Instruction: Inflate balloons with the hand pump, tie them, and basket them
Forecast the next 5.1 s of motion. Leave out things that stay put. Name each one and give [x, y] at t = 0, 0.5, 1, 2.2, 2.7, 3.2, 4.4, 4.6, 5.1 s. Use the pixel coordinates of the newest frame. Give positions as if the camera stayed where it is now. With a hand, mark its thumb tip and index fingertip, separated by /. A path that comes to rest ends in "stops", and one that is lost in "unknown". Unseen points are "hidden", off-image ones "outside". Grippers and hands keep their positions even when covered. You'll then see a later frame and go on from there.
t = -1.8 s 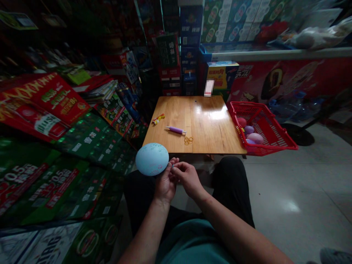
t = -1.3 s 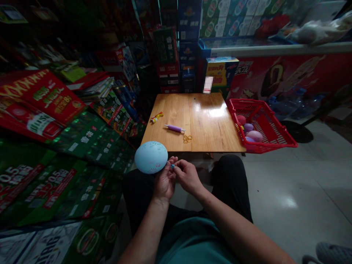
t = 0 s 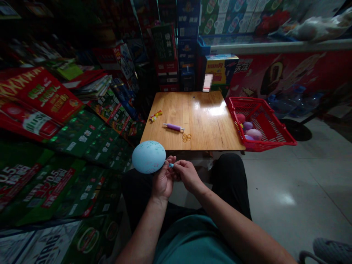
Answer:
light blue balloon: [149, 157] [146, 156] [152, 159] [170, 176] [170, 173] [172, 167] [179, 170] [176, 164] [175, 169]
orange rubber band: hidden hidden hidden hidden [184, 136] [186, 133] [177, 148] [173, 147] [175, 156]
left hand: [168, 162]/[170, 158] [166, 161]/[167, 158] [171, 163]/[172, 159] [170, 168]/[173, 166] [166, 161]/[168, 161] [167, 155]/[169, 155] [177, 153]/[174, 151] [173, 149]/[171, 147] [173, 157]/[174, 155]
right hand: [173, 166]/[175, 170] [174, 164]/[175, 168] [174, 164]/[174, 169] [174, 165]/[174, 169] [185, 139]/[185, 141] [187, 132]/[186, 135] [177, 144]/[179, 148] [174, 148]/[176, 149] [176, 155]/[177, 157]

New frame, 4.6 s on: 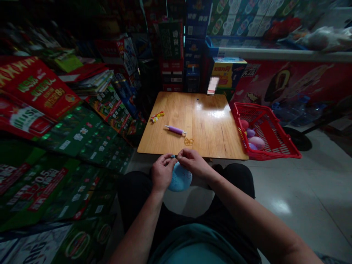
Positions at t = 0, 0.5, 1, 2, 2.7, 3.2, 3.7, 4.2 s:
light blue balloon: [179, 177] [177, 182] [176, 189] [175, 186] [174, 189] [172, 191] [173, 187] [174, 181]
orange rubber band: [176, 157] [178, 167] [179, 170] [175, 168] [178, 170] [177, 171] [176, 171] hidden
left hand: [177, 159]/[174, 156] [176, 168]/[177, 166] [178, 171]/[180, 170] [173, 166]/[172, 163] [177, 171]/[176, 168] [177, 173]/[177, 170] [174, 167]/[172, 165] [177, 164]/[175, 159]
right hand: [178, 159]/[179, 160] [179, 165]/[180, 168] [177, 167]/[180, 169] [177, 166]/[180, 169] [176, 167]/[179, 170] [177, 169]/[178, 170] [179, 166]/[180, 169] [183, 166]/[183, 168]

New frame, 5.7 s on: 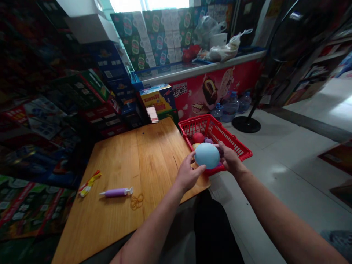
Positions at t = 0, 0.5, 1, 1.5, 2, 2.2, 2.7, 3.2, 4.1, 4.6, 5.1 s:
light blue balloon: [207, 155] [210, 146] stops
purple hand pump: [115, 193] [115, 193] [115, 193] [115, 193] [115, 193] [115, 193] [114, 194] [128, 168] [140, 166] [153, 152] [140, 166]
yellow and white balloon: [88, 187] [88, 187] [88, 187] [88, 187] [88, 187] [88, 187] [86, 187] [104, 181] [116, 184] [111, 183] [118, 184]
left hand: [205, 166]/[198, 153] [210, 153]/[204, 143] [251, 207]/[254, 198] outside [121, 260]/[129, 251] [77, 207]/[81, 203] [77, 193]/[77, 192] [86, 188]/[87, 186] [96, 186]/[98, 186] [78, 191]/[79, 196] [96, 186]/[100, 189]
right hand: [219, 143]/[212, 148] [221, 136]/[219, 142] unknown

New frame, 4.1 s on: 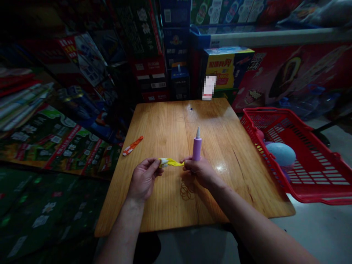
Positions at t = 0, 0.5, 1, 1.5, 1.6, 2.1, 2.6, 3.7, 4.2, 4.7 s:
purple hand pump: [197, 150] [221, 139] [197, 150] [182, 156] [180, 156] [177, 166] [176, 168] [173, 167] stops
yellow and white balloon: [169, 162] [162, 157] [169, 162] [168, 161] [161, 161] [145, 158] [147, 158] [150, 157] stops
left hand: [160, 162]/[159, 161] [135, 158]/[133, 163] [156, 160]/[156, 164] [170, 164]/[172, 163] [163, 160]/[163, 160] [148, 159]/[146, 156] [151, 159]/[149, 157] [155, 161]/[153, 158] stops
right hand: [185, 163]/[185, 162] [204, 151]/[206, 151] [186, 161]/[188, 162] [172, 169]/[174, 169] [173, 168]/[176, 168] [180, 174]/[181, 171] [181, 175]/[181, 173] [178, 174]/[179, 173] [177, 175]/[178, 171] [178, 175]/[178, 170]

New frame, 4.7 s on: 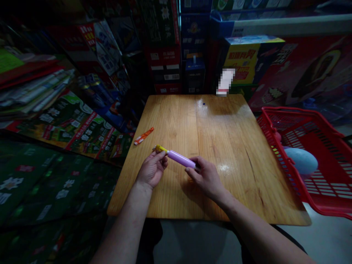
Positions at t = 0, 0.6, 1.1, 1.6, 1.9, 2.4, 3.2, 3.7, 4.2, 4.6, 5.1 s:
purple hand pump: [181, 160] [180, 159] [180, 160] [180, 160] [179, 162] [181, 161] [182, 160] [177, 157] [179, 154] [165, 148] [175, 155]
yellow and white balloon: [161, 149] [161, 148] [159, 150] [158, 149] [158, 152] [157, 152] [160, 151] [156, 150] [147, 151] [140, 149] [143, 148]
left hand: [166, 153]/[163, 150] [166, 153]/[164, 150] [164, 155]/[163, 153] [163, 156]/[161, 151] [164, 159]/[164, 152] [166, 158]/[165, 152] [167, 157]/[166, 152] [164, 152]/[165, 148] [162, 152]/[162, 146] [154, 149]/[154, 144] [157, 150]/[158, 149]
right hand: [188, 169]/[188, 164] [190, 171]/[190, 162] [188, 171]/[188, 166] [187, 168]/[188, 166] [187, 170]/[187, 168] [189, 170]/[189, 163] [189, 169]/[190, 163] [190, 165]/[190, 159] [201, 157]/[199, 156] [209, 151]/[206, 151] [200, 157]/[197, 155]

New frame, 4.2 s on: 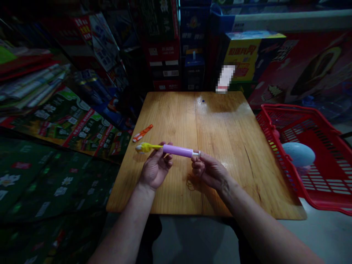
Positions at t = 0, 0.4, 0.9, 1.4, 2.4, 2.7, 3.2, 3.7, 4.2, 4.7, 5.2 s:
purple hand pump: [178, 150] [164, 145] [174, 151] [176, 152] [167, 149] [173, 154] [177, 154] [166, 149] [173, 152] [176, 154] [178, 155]
yellow and white balloon: [146, 147] [138, 145] [141, 144] [140, 145] [129, 147] [138, 149] [137, 149] [121, 149] [131, 150] [136, 149] [139, 150]
left hand: [160, 149]/[161, 142] [152, 145]/[152, 140] [155, 146]/[157, 145] [161, 150]/[162, 145] [150, 147]/[153, 143] [159, 152]/[160, 146] [159, 151]/[160, 145] [151, 148]/[153, 142] [154, 148]/[157, 144] [157, 150]/[160, 145] [161, 153]/[164, 146]
right hand: [200, 153]/[198, 153] [207, 148]/[205, 148] [199, 153]/[196, 151] [197, 156]/[194, 153] [203, 154]/[201, 150] [198, 157]/[195, 155] [200, 156]/[198, 152] [209, 152]/[207, 149] [204, 154]/[202, 151] [202, 157]/[200, 154] [199, 160]/[196, 156]

